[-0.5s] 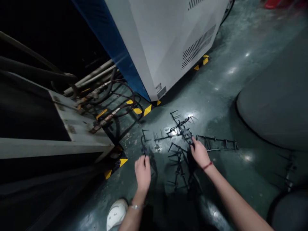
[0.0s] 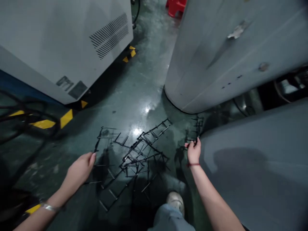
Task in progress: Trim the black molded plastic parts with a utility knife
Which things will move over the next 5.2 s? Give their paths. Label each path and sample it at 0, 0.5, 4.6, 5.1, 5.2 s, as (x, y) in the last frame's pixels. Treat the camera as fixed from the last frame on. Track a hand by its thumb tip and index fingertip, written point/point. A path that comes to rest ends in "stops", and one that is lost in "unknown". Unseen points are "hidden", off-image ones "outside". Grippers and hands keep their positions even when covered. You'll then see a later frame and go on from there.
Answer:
black plastic runner: (98, 144) (118, 171) hidden hidden hidden
black plastic runner: (196, 132) (180, 139) hidden hidden hidden
left hand: (96, 154)/(94, 161) (115, 181)/(111, 183) unknown
right hand: (183, 138)/(186, 133) (170, 151)/(172, 149) unknown

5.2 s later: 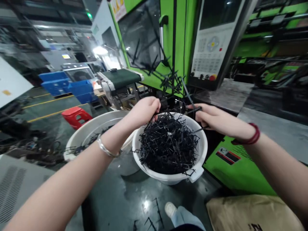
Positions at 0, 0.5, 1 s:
black plastic runner: (158, 108) (154, 133) (147, 132)
black plastic runner: (190, 99) (187, 130) (177, 123)
tangled bunch of black plastic runners: (161, 71) (170, 131) (162, 132)
left hand: (157, 102)/(158, 110) (159, 134)/(156, 136) (151, 133)/(147, 136)
right hand: (196, 114)/(186, 110) (184, 137)/(185, 134) (184, 133)/(178, 124)

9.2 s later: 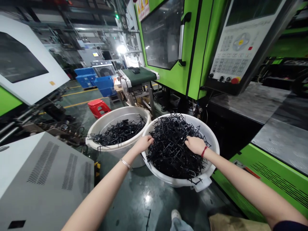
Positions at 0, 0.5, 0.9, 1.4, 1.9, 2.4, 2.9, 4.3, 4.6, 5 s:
black plastic runner: hidden hidden hidden hidden hidden (141, 137) (131, 154) (152, 162) (160, 152) (164, 145)
black plastic runner: (185, 137) (187, 138) (188, 140) (187, 137) (186, 136) (188, 138) (189, 131) (181, 140) (188, 138) (188, 139)
left hand: (157, 141)/(155, 141) (157, 137)/(153, 141) (157, 139)/(155, 142) (159, 138)/(158, 143) (158, 138)/(157, 142) (142, 131)/(142, 139) (134, 158)/(134, 164) (153, 169)/(153, 178) (163, 155)/(162, 161) (167, 146)/(164, 153)
right hand: (184, 146)/(186, 142) (187, 144)/(189, 142) (187, 146)/(190, 145) (186, 140)/(190, 138) (186, 139)/(190, 137) (188, 142)/(191, 140) (182, 141)/(180, 142) (184, 145)/(185, 155) (189, 140)/(190, 151) (190, 141)/(190, 150)

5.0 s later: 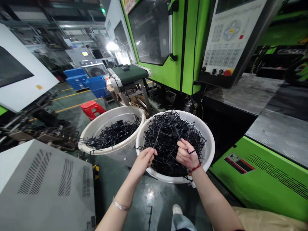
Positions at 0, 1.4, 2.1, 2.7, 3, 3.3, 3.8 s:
black plastic runner: (155, 146) (157, 146) (156, 145) (156, 144) (155, 144) (156, 142) (155, 139)
black plastic runner: (180, 137) (180, 135) (183, 133) (181, 131) (182, 134) (180, 140) (184, 152)
left hand: (157, 148)/(156, 155) (158, 148)/(156, 155) (158, 148)/(156, 154) (157, 146)/(155, 153) (157, 146)/(155, 153) (158, 145)/(156, 152) (159, 138)/(156, 145)
right hand: (182, 140)/(182, 149) (180, 135)/(177, 138) (182, 130)/(180, 134) (180, 127)/(177, 131) (179, 130)/(176, 133) (176, 137)/(174, 140) (173, 150)/(172, 155)

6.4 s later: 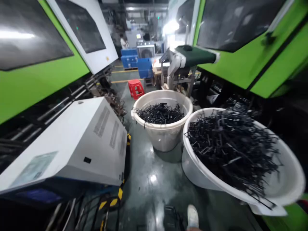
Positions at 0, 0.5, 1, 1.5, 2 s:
black plastic runner: hidden (169, 161) (230, 111) hidden hidden
black plastic runner: hidden (255, 145) (284, 127) hidden hidden
right hand: outside/(171, 230) (272, 159)/(250, 152) (284, 140)/(281, 135) (270, 134)/(269, 126) (255, 139)/(254, 131)

